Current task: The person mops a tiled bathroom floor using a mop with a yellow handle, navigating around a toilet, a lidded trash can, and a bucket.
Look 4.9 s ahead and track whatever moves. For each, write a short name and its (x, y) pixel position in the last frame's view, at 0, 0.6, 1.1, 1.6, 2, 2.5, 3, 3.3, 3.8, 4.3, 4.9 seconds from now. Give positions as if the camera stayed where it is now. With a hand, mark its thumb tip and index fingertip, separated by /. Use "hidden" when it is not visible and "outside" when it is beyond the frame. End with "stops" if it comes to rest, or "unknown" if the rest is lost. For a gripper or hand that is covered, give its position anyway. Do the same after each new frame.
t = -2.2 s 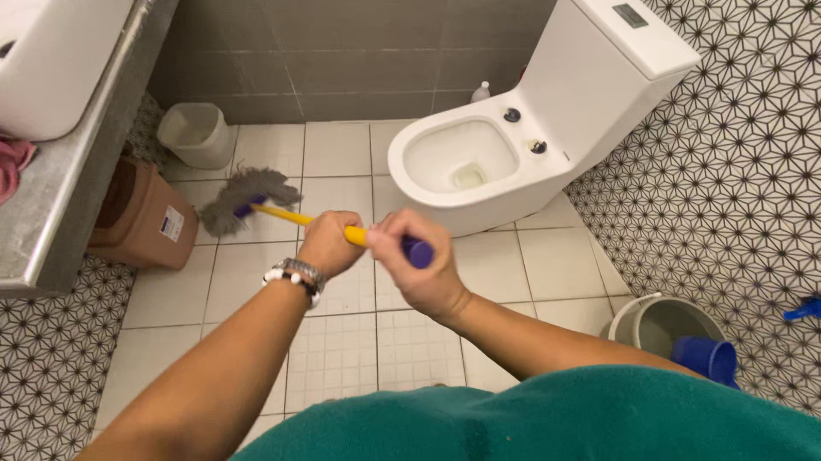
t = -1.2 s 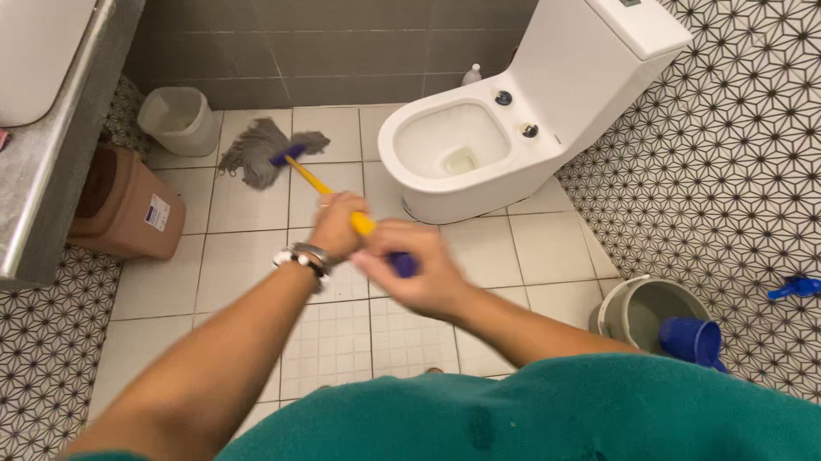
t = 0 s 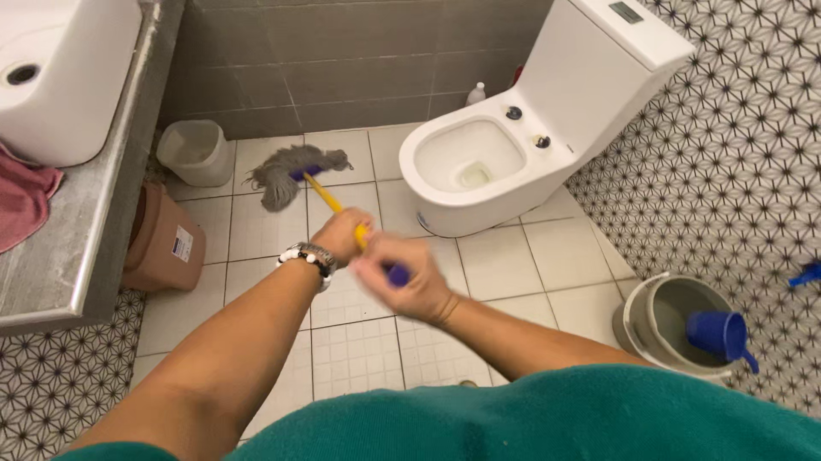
string mop with yellow handle: (328, 199) (289, 241) (335, 233) (360, 230) (446, 222) (464, 224) (548, 251) (483, 249) (528, 247) (393, 278) (432, 261)
left hand: (376, 238)/(366, 233) (420, 236)/(404, 239) (430, 238)/(428, 235) (430, 241)/(423, 239) (539, 231)/(534, 222) (542, 238)/(530, 229) (648, 257)/(629, 255) (551, 243)/(536, 243) (626, 238)/(606, 237) (456, 252)/(447, 259) (518, 226)/(508, 226)
right hand: (361, 258)/(379, 269) (453, 197)/(470, 238) (521, 220)/(519, 249) (515, 219)/(523, 236) (766, 157)/(747, 194) (732, 169)/(715, 195) outside outside outside (665, 139)/(653, 167) (794, 58)/(778, 102)

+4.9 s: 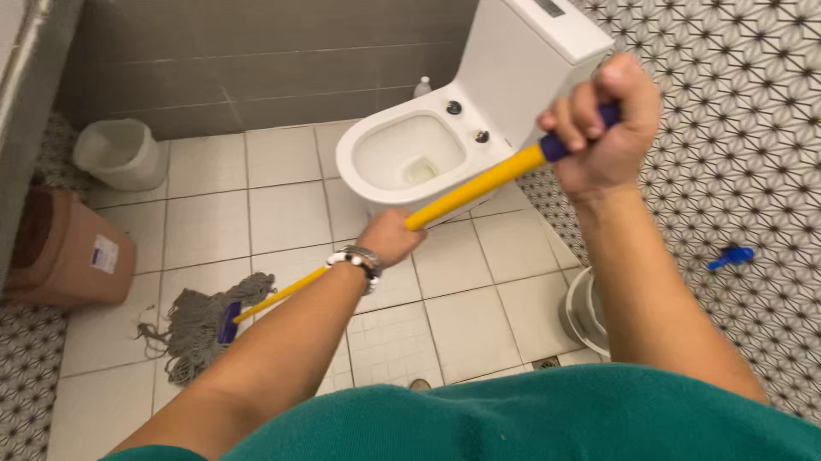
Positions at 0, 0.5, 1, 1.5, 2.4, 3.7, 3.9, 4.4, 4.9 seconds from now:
string mop with yellow handle: (316, 275) (234, 302) (266, 276) (293, 270) (422, 246) (594, 262) (464, 257) (422, 242) (390, 226)
left hand: (423, 233)/(416, 233) (327, 268)/(316, 272) (363, 248)/(363, 246) (409, 245)/(409, 238) (430, 257)/(426, 253) (577, 273)/(569, 266) (549, 271)/(543, 267) (484, 260)/(479, 261) (469, 252)/(462, 250)
right hand: (617, 67)/(613, 110) (431, 192)/(435, 203) (518, 135)/(518, 167) (604, 118)/(602, 154) (670, 134)/(661, 174) outside outside (717, 220)/(710, 241) (700, 205)/(686, 231)

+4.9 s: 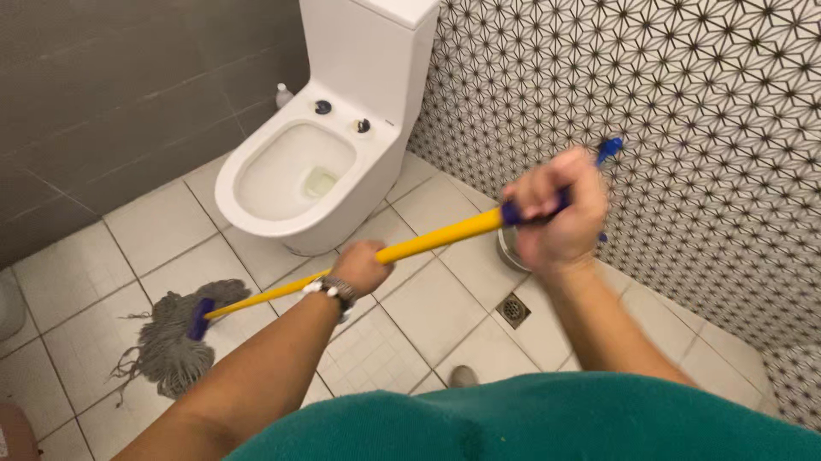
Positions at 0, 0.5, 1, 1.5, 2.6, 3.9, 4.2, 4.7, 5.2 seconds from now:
string mop with yellow handle: (295, 286) (409, 278) (416, 268) (525, 223) (495, 238) (414, 247) (461, 232) (348, 277) (348, 292)
left hand: (391, 262)/(385, 261) (490, 253)/(483, 250) (450, 252)/(441, 252) (580, 200)/(565, 201) (554, 209)/(543, 206) (491, 211)/(470, 213) (552, 179)/(535, 178) (432, 244)/(409, 243) (438, 240)/(424, 239)
right hand: (562, 158)/(561, 186) (698, 137)/(696, 161) (619, 159)/(617, 175) (817, 67)/(811, 93) (795, 69)/(783, 94) (577, 158)/(564, 165) (682, 74)/(670, 104) (485, 223)/(471, 222) (491, 209)/(485, 208)

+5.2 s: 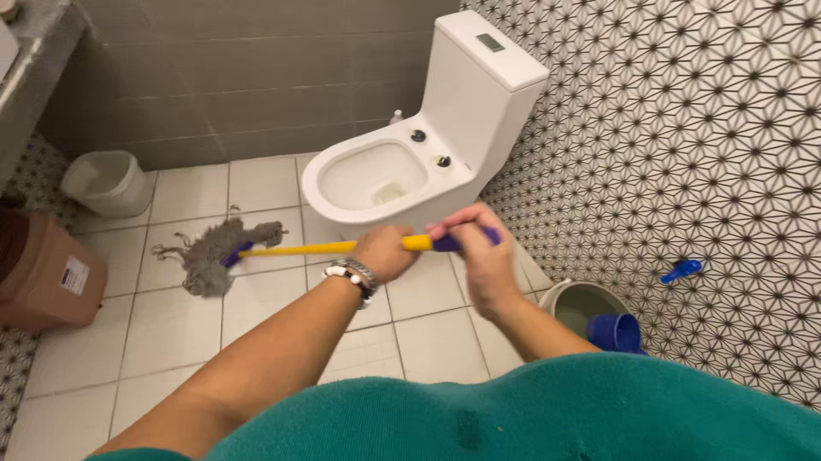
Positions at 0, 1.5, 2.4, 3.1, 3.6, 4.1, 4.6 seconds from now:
string mop with yellow handle: (318, 248) (249, 247) (221, 262) (196, 262) (211, 276) (164, 254) (148, 260)
left hand: (422, 250)/(414, 247) (360, 251)/(362, 233) (312, 295)/(316, 285) (301, 303)/(305, 286) (353, 305)/(344, 288) (249, 294)/(255, 282) (268, 256)/(265, 247)
right hand: (458, 227)/(452, 224) (348, 264)/(341, 244) (293, 307)/(291, 282) (274, 315)/(274, 290) (326, 320)/(324, 288) (216, 313)/(219, 285) (232, 270)/(237, 249)

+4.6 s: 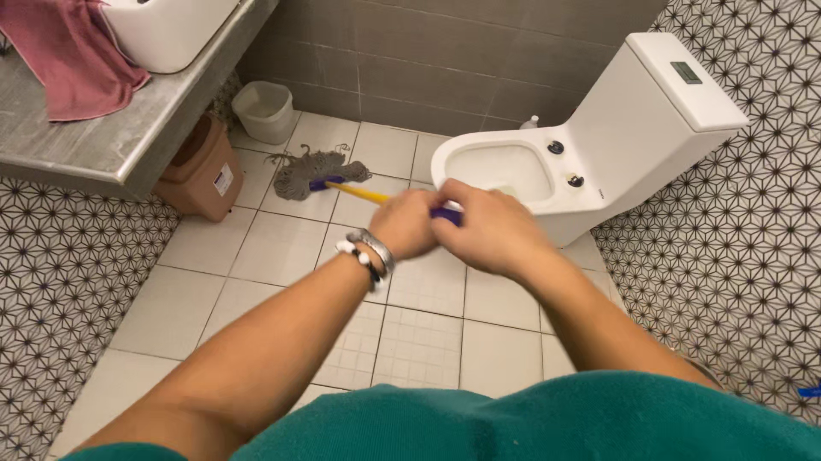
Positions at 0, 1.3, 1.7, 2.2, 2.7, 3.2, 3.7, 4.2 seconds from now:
string mop with yellow handle: (364, 193) (474, 192) (443, 175) (490, 158) (437, 162) (446, 154) (472, 172) (410, 175)
left hand: (451, 224)/(446, 215) (573, 248)/(560, 237) (500, 231)/(499, 216) (576, 191)/(574, 182) (500, 228)/(501, 219) (513, 206)/(517, 192) (566, 225)/(541, 222) (459, 237)/(458, 229)
right hand: (443, 227)/(442, 209) (595, 236)/(574, 209) (509, 224)/(502, 206) (585, 175)/(579, 169) (519, 229)/(507, 211) (529, 193)/(517, 180) (589, 208)/(574, 187) (474, 247)/(462, 221)

